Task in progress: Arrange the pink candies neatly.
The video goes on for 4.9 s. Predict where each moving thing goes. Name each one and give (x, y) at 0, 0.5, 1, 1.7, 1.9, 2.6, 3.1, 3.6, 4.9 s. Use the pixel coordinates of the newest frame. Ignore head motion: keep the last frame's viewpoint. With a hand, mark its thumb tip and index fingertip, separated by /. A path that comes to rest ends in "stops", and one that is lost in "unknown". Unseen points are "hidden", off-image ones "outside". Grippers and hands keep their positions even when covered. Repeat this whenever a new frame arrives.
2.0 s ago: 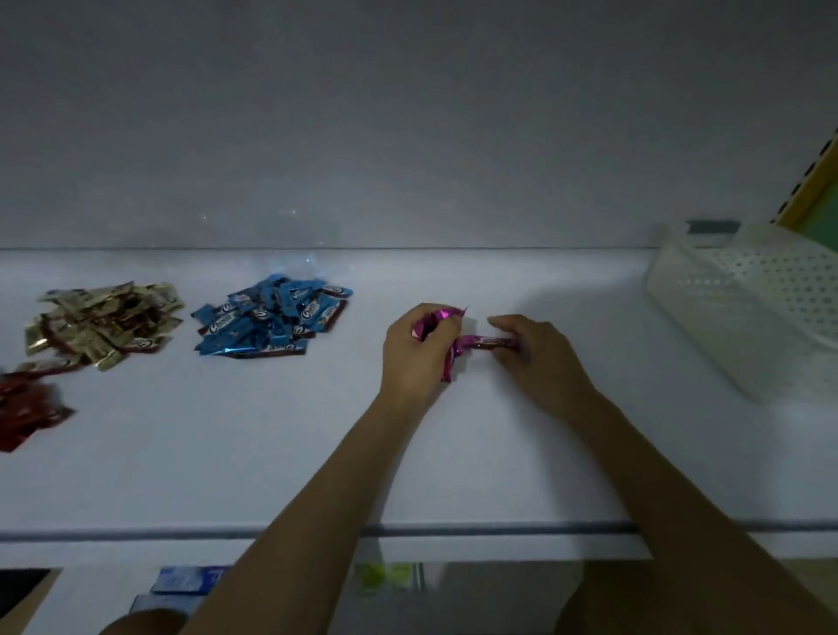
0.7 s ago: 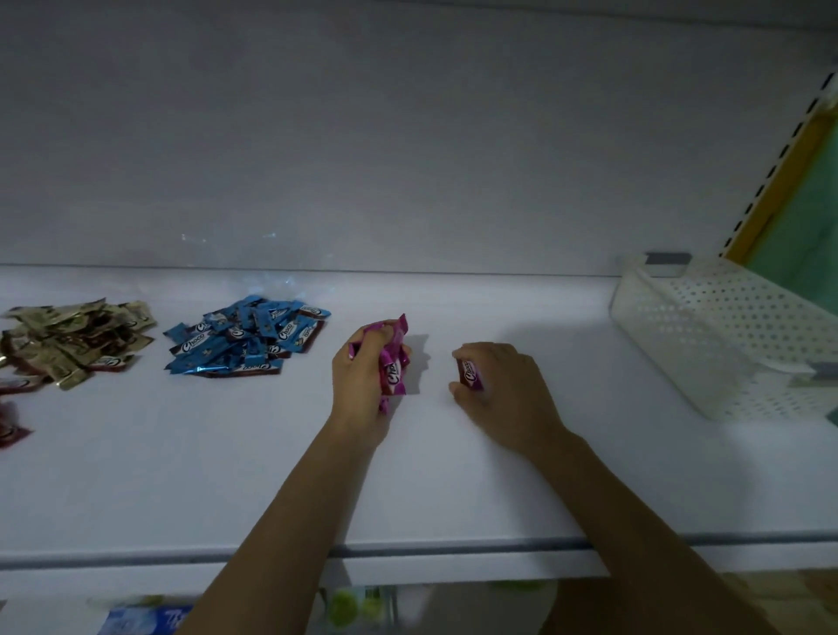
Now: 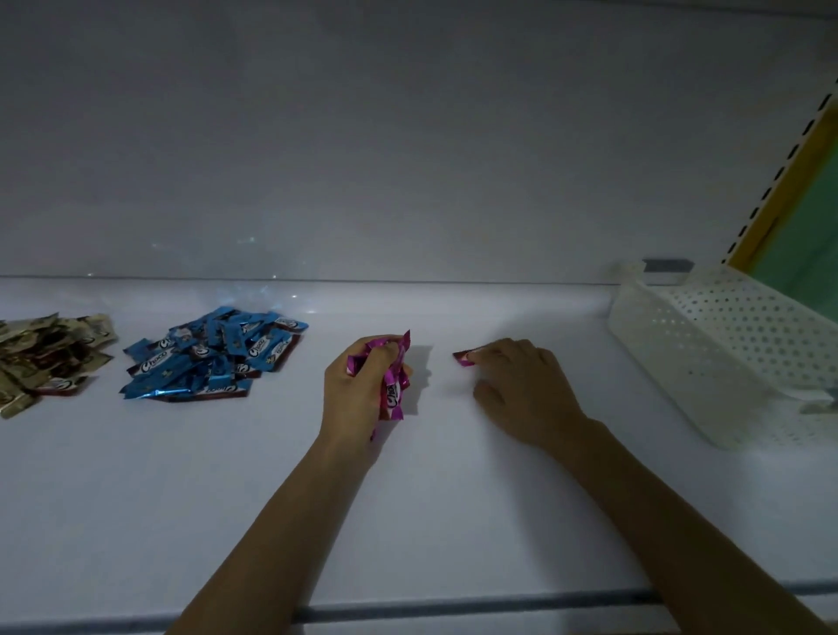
bunch of pink candies: (388, 373) (383, 354) (412, 369) (397, 335) (385, 344) (378, 342) (415, 400) (384, 373) (368, 364)
pink wrapped candy: (465, 357) (474, 313) (496, 317) stops
pink wrapped candy: hidden hidden (430, 337) (452, 327) (458, 335) (440, 368) (444, 377) (441, 366) (449, 315)
left hand: (390, 343)/(402, 342) (377, 314)/(396, 325) (411, 331)/(425, 332) (411, 311)/(412, 321) (395, 320)/(394, 329) (386, 325)/(391, 338) (443, 408)/(404, 405) (401, 357)/(397, 371) (383, 351)/(388, 356)
right hand: (484, 382)/(476, 365) (463, 321)/(467, 319) (446, 330)/(449, 331) (465, 324)/(466, 315) (482, 328)/(483, 314) (439, 372)/(433, 355) (437, 369)/(461, 374) (470, 359)/(452, 345) (407, 345)/(427, 308)

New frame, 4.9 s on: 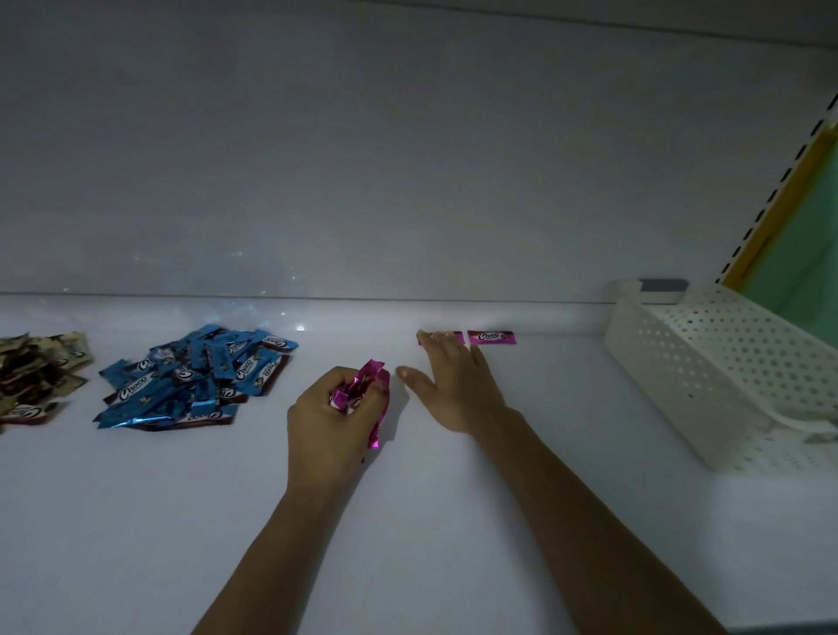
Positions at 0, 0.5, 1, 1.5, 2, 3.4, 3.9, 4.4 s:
bunch of pink candies: (361, 391) (361, 391) (373, 394) (356, 393) (357, 394) (363, 396) (373, 409) (370, 409)
pink wrapped candy: hidden hidden hidden (411, 416) (424, 410) (451, 353) stops
pink wrapped candy: hidden hidden hidden hidden hidden hidden (393, 386) (426, 379)
left hand: (377, 377)/(383, 384) (380, 377)/(382, 380) (369, 371)/(385, 385) (362, 368)/(371, 398) (365, 366)/(374, 390) (372, 368)/(376, 392) (407, 390)/(405, 385) (393, 388)/(397, 388)
right hand: (402, 367)/(421, 327) (404, 366)/(427, 329) (387, 402)/(390, 386) (421, 405)/(420, 411) (450, 399)/(432, 388) (446, 383)/(429, 350) (432, 365)/(431, 337) (445, 384)/(443, 374)

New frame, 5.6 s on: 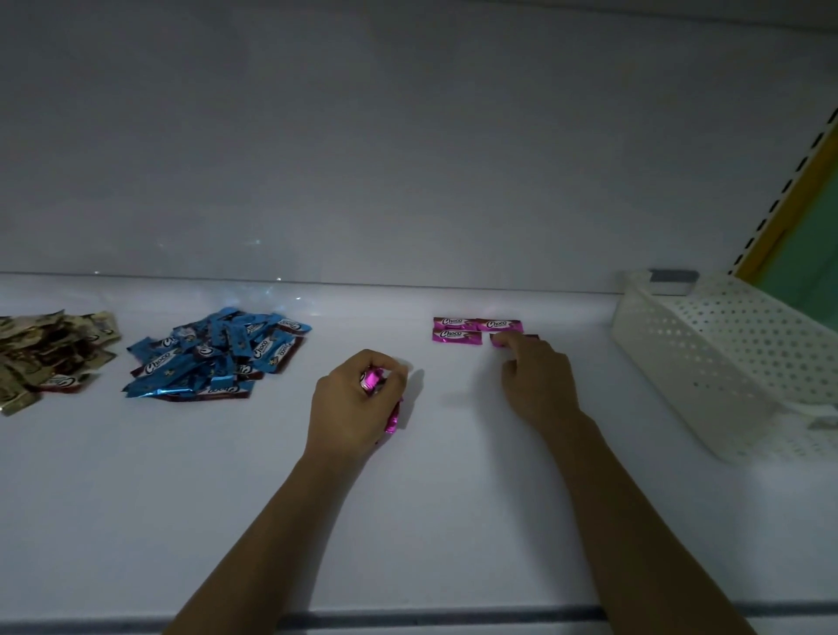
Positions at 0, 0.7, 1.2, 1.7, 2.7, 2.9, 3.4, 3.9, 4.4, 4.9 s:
bunch of pink candies: (377, 389) (377, 386) (378, 387) (378, 386) (374, 385) (359, 376) (363, 378) (375, 386) stops
pink wrapped candy: (511, 339) (502, 334) (505, 334) (509, 335) (493, 334) (505, 336) stops
pink wrapped candy: hidden hidden hidden hidden hidden hidden (376, 392) (440, 344) (462, 364) (449, 349)
left hand: (399, 365)/(406, 369) (398, 368)/(406, 370) (399, 368)/(404, 370) (396, 368)/(401, 368) (393, 365)/(401, 366) (358, 333)/(379, 346) (356, 338)/(380, 350) (383, 353)/(390, 370) stops
right hand: (512, 359)/(497, 336) (508, 359)/(487, 332) (488, 357)/(472, 330) (469, 365)/(459, 334) (497, 340)/(501, 321) (389, 366)/(404, 377) (372, 404)/(377, 385) (459, 340)/(459, 347) (479, 354)/(491, 350) (468, 373)/(444, 349)

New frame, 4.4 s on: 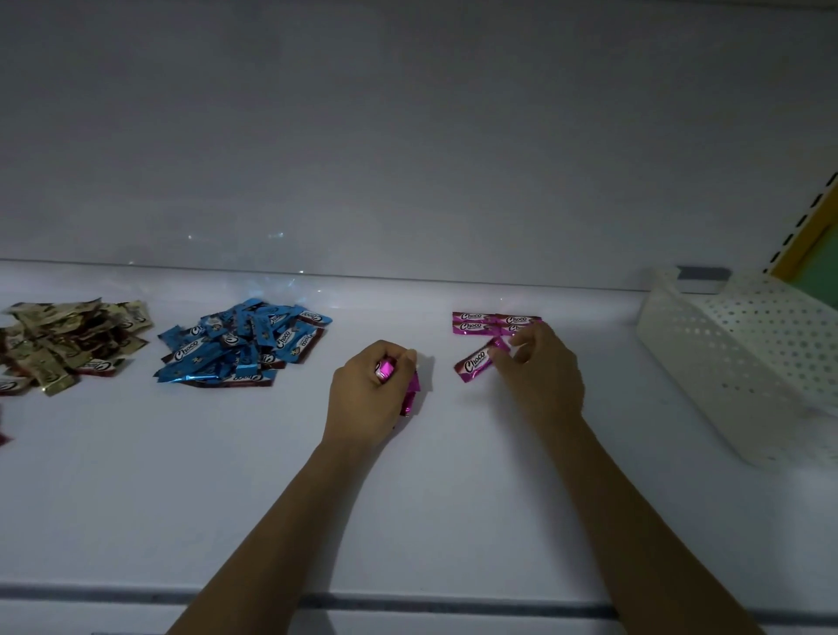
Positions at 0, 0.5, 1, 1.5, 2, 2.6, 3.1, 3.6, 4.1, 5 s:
bunch of pink candies: (395, 377) (396, 377) (393, 375) (382, 364) (386, 369) (383, 369) (392, 373) (389, 374) (388, 374) (381, 369)
pink wrapped candy: (481, 359) (468, 344) (472, 340) stops
pink wrapped candy: hidden hidden hidden hidden (433, 350) (428, 354) (521, 361) (518, 343) (523, 342) (527, 342)
left hand: (405, 350)/(410, 361) (403, 348)/(410, 358) (400, 346)/(407, 355) (376, 334)/(398, 342) (398, 343)/(412, 353) (406, 360)/(409, 344) (405, 358)/(415, 355) (405, 360)/(413, 360) (404, 359)/(414, 359) (390, 340)/(406, 348)
right hand: (498, 349)/(510, 346) (486, 368)/(463, 344) (487, 367)/(468, 343) (385, 388)/(399, 399) (455, 345)/(451, 347) (450, 343)/(444, 341) (551, 347)/(551, 342) (527, 357)/(513, 334) (520, 360)/(508, 337) (404, 392)/(401, 378)

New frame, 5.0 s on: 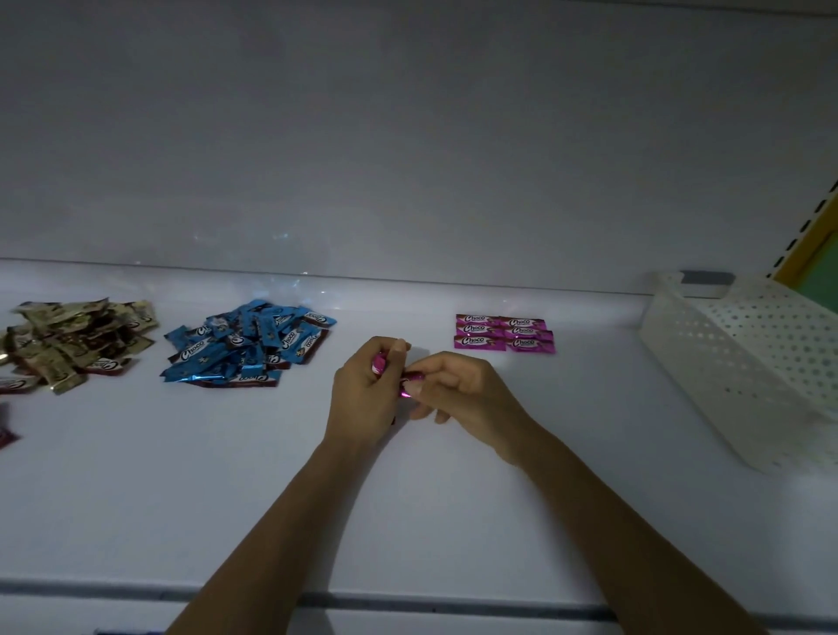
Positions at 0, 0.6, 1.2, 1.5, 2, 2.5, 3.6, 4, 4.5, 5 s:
bunch of pink candies: (385, 371) (392, 370) (389, 371) (392, 370) (362, 359) (382, 386) hidden hidden hidden hidden
pink wrapped candy: (411, 384) (444, 357) (473, 377) (464, 357) (485, 352) stops
pink wrapped candy: hidden hidden hidden hidden hidden hidden (457, 371) (520, 366) (551, 354) (527, 379)
pink wrapped candy: hidden hidden hidden hidden hidden hidden (424, 354) (462, 372) (491, 373) (485, 376)
left hand: (394, 342)/(410, 350) (411, 362)/(427, 367) (405, 356)/(415, 360) (410, 356)/(417, 359) (381, 342)/(398, 340) (377, 332)/(399, 331) (401, 321)/(435, 329) (496, 377)/(498, 359) (512, 364)/(511, 354) (500, 364)/(500, 373)
right hand: (409, 394)/(406, 380) (437, 363)/(449, 361) (479, 374)/(470, 369) (473, 373)/(457, 348) (377, 410)/(390, 396) (389, 390)/(386, 396) (480, 365)/(466, 361) (544, 345)/(538, 343) (561, 322)/(548, 339) (534, 382)/(535, 374)

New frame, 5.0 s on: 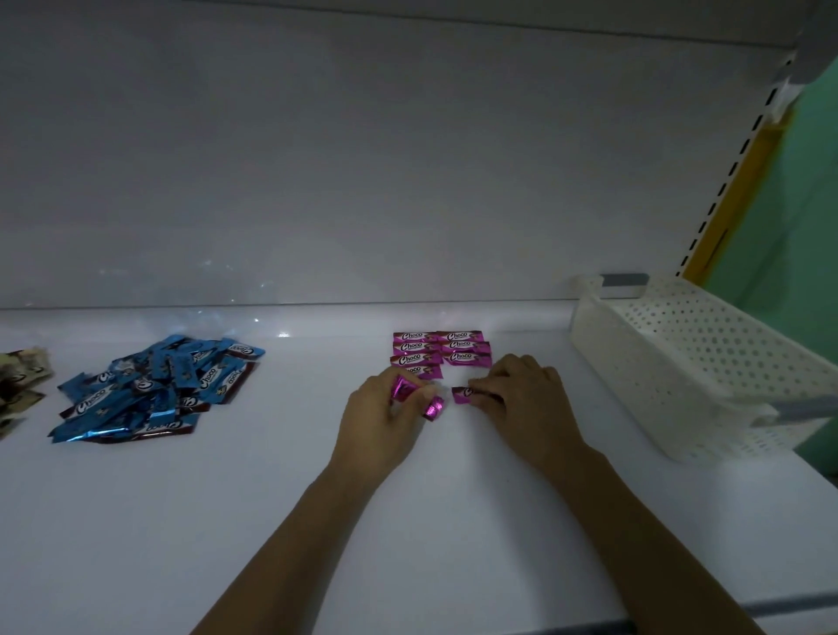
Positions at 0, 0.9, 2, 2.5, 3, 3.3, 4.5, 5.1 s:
pink wrapped candy: (465, 394) (458, 373) hidden (460, 372) stops
pink wrapped candy: (418, 398) (435, 417) (426, 387) (440, 408) (429, 386) stops
left hand: (432, 384)/(432, 393) (427, 382)/(434, 397) (408, 396)/(407, 363) (438, 419)/(439, 406) (450, 413)/(435, 379) (447, 415)/(431, 370) (437, 399)/(416, 362) (99, 481)/(89, 409)
right hand: (472, 397)/(473, 388) (467, 391)/(464, 371) (443, 387)/(437, 372) (444, 392)/(448, 384) (472, 384)/(469, 363) (470, 385)/(466, 362) (455, 372)/(450, 360) (152, 448)/(159, 392)

